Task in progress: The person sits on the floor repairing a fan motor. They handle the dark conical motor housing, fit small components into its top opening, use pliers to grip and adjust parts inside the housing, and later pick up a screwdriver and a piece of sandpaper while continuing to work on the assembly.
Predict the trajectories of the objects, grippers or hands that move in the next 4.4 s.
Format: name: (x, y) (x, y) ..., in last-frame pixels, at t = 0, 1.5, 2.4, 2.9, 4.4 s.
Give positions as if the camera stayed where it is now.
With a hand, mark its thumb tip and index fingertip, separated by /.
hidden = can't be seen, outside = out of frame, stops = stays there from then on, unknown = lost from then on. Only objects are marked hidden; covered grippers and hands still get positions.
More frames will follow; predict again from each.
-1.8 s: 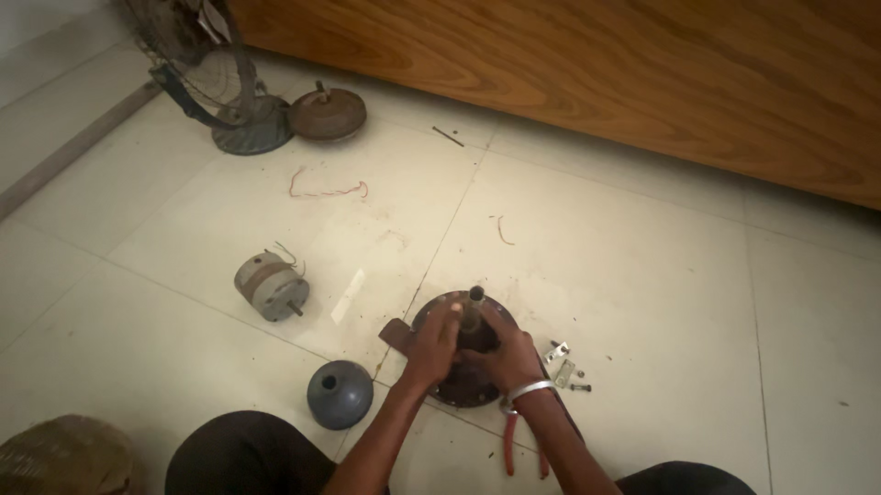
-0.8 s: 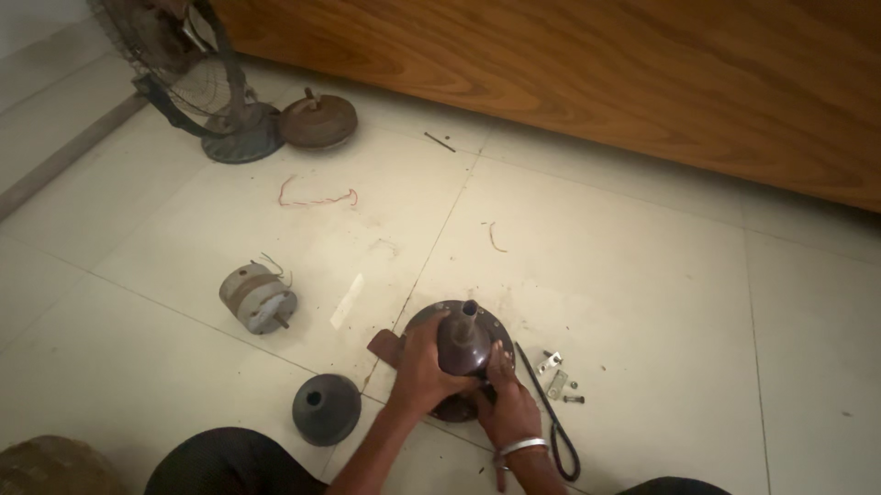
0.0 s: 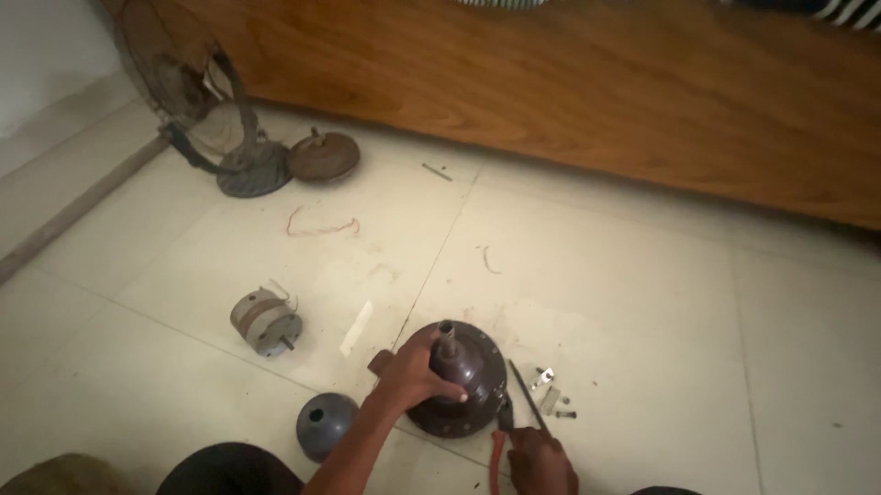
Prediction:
dark grey bell-shaped canopy cup: (326, 425) (340, 425) (495, 409) (465, 321) (453, 285)
left hand: (460, 399)/(446, 333) (352, 433)/(360, 362) (476, 420)/(471, 370) (458, 367)/(441, 312) (457, 291)/(473, 288)
right hand: (516, 452)/(511, 427) (523, 437)/(547, 408) (475, 442)/(504, 401) (467, 352)/(539, 267) (479, 333)/(496, 247)

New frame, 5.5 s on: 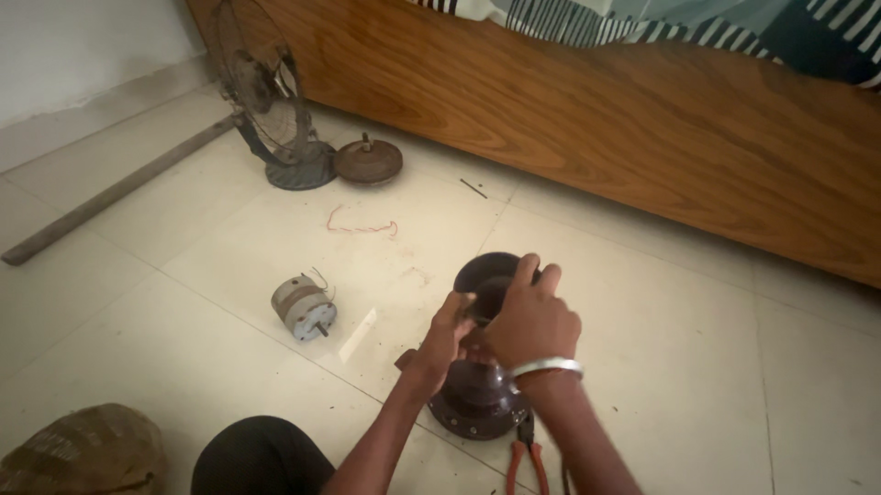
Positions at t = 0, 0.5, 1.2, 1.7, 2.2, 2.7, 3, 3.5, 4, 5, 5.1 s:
dark grey bell-shaped canopy cup: (489, 286) (509, 290) (498, 297) (513, 305) (518, 301) (501, 296) (491, 295) stops
left hand: (455, 290)/(472, 292) (493, 301)/(504, 302) (478, 297)/(480, 307) (472, 310)/(467, 308) (480, 300)/(474, 299) (469, 293)/(474, 292) (458, 290)/(463, 296) (460, 278)/(462, 282) (448, 288)/(448, 279) (464, 282)/(468, 288) (464, 282)/(467, 288)
right hand: (469, 352)/(537, 264) (504, 340)/(540, 265) (524, 284)/(520, 268) (528, 298)/(509, 300) (533, 295)/(505, 301) (518, 291)/(498, 299) (511, 289)/(492, 302) (511, 291)/(485, 289) (506, 306)/(483, 294) (519, 291)/(494, 301) (521, 293)/(498, 303)

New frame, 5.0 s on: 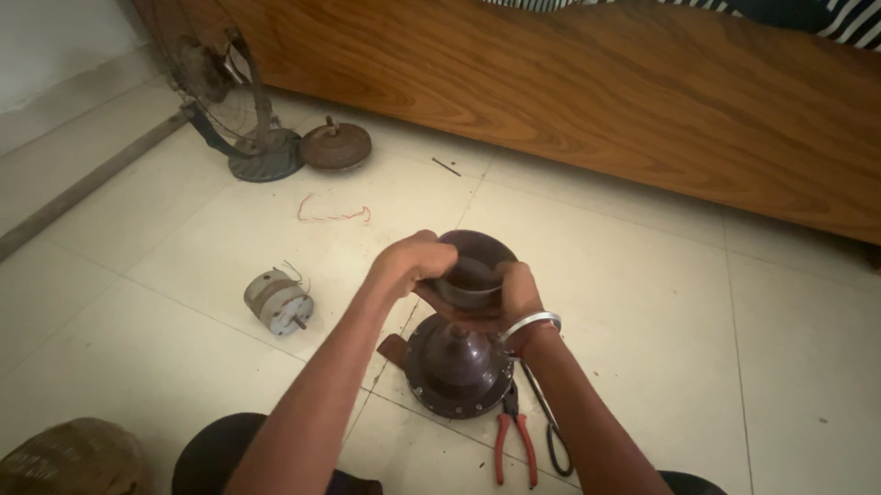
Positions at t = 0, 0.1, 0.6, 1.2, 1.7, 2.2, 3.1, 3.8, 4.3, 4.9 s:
dark grey bell-shaped canopy cup: (472, 269) (471, 271) (473, 271) (473, 275) (474, 269) (505, 282) (491, 320) (490, 320) (481, 312) (476, 306)
left hand: (444, 262)/(449, 268) (444, 263)/(448, 268) (438, 264)/(436, 273) (438, 267)/(439, 268) (444, 272)/(460, 277) (468, 286)/(464, 284) (456, 323)/(456, 326) (463, 315)/(449, 306) (451, 315)/(454, 314) (484, 300)/(473, 309)
right hand: (499, 267)/(476, 279) (501, 268)/(480, 281) (501, 275)/(490, 273) (502, 277)/(495, 275) (504, 268)/(504, 267) (525, 293)/(508, 286) (500, 368)/(509, 340) (515, 325)/(516, 324) (529, 321)/(508, 334) (564, 411)/(568, 399)

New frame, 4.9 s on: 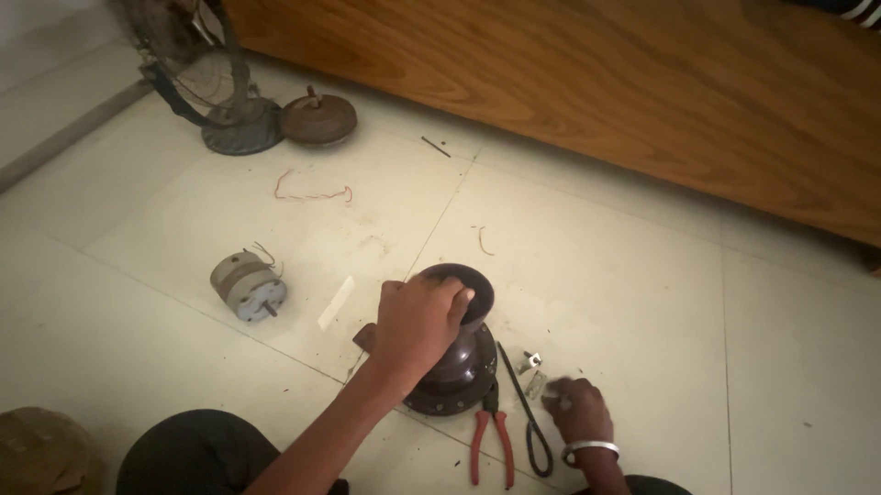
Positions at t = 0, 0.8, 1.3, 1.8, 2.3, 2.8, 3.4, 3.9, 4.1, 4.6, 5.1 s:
dark grey bell-shaped canopy cup: (461, 296) (456, 313) (456, 313) (456, 313) (456, 310) (455, 317) (459, 304) (454, 310) stops
small metal bolt: (559, 399) (543, 400) (472, 433) (477, 425) (466, 302) (553, 310) hidden hidden hidden hidden hidden
shiny metal clamp plate: (529, 363) (529, 363) (529, 363) (529, 363) (529, 363) (529, 363) (534, 366) (543, 370) (542, 382) (545, 392) (564, 386)
left hand: (470, 289)/(458, 298) (418, 343)/(423, 335) (465, 436)/(460, 429) (455, 410)/(452, 438) (444, 313)/(441, 283) (441, 321)/(439, 289) (481, 348)/(453, 283) (472, 405)/(461, 391) (512, 436)/(506, 423) (522, 389)/(520, 377) (533, 391)/(523, 383)
right hand: (548, 400)/(552, 389) (545, 400)/(550, 383) (486, 434)/(481, 431) (488, 434)/(491, 421) (472, 319)/(483, 307) (567, 317)/(564, 311) (539, 371)/(543, 359) (560, 376)/(564, 380) (560, 391)/(558, 396) (555, 398)/(555, 413) (571, 392)/(564, 395)

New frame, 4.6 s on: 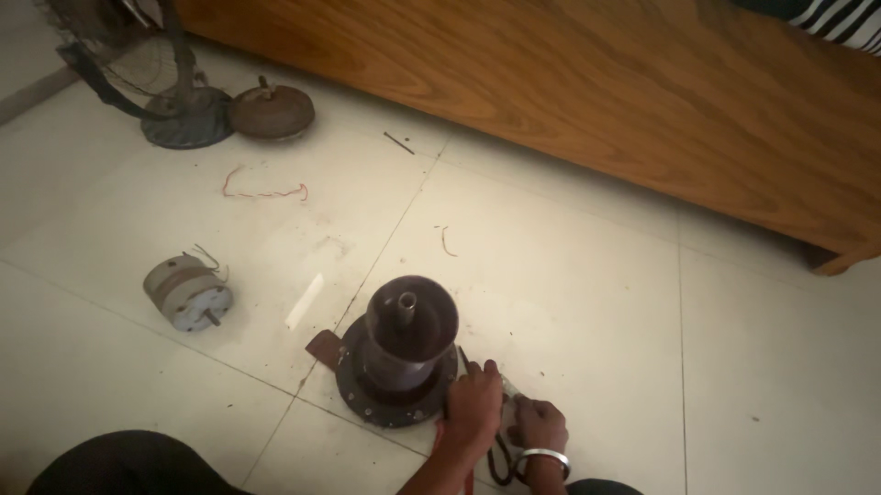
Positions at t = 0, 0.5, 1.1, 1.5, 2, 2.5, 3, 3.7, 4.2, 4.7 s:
shiny metal clamp plate: (511, 391) (529, 384) (521, 390) (467, 429) (461, 424) (451, 429) (450, 429) (442, 436) (462, 343) (445, 338)
dull metal clamp plate: hidden hidden (429, 438) (439, 431) (445, 434) (433, 432) (420, 430) (423, 449) (433, 358) (420, 361)
left hand: (489, 389)/(487, 377) (499, 391)/(490, 383) (437, 445)/(441, 423) (428, 434)/(441, 416) (429, 432)/(438, 421) (423, 429)/(432, 421) (434, 437)/(433, 432) (430, 426)/(436, 435) (431, 341)/(449, 348) (452, 349)/(439, 348)
right hand: (521, 396)/(521, 410) (536, 390)/(531, 393) (529, 397)/(516, 395) (477, 425)/(465, 422) (465, 426)/(458, 419) (461, 422)/(448, 418) (458, 433)/(440, 430) (445, 445)/(452, 418) (477, 366)/(476, 355) (462, 359)/(456, 338)

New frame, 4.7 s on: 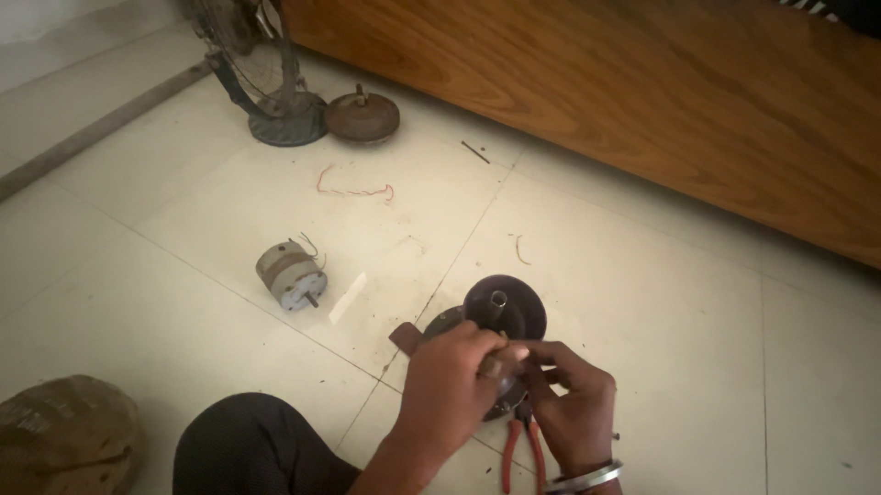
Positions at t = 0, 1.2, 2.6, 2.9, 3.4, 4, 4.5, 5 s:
shiny metal clamp plate: (507, 344) (510, 314) (491, 300) (486, 289) (483, 290) (485, 295) (481, 297) (480, 302)
dull metal clamp plate: (491, 362) (480, 308) (466, 317) (460, 312) (427, 286) (433, 307) (463, 292) (442, 286)
left hand: (523, 354)/(508, 352) (492, 317)/(491, 302) (472, 320)/(477, 310) (461, 312)/(478, 295) (436, 299)/(445, 281) (428, 301)/(447, 303) (459, 294)/(466, 290) (444, 294)/(450, 296)
right hand: (525, 367)/(520, 345) (521, 319)/(518, 313) (501, 312)/(504, 290) (495, 310)/(480, 274) (493, 305)/(481, 278) (491, 307)/(483, 281) (491, 312)/(483, 285) (496, 311)/(480, 297)

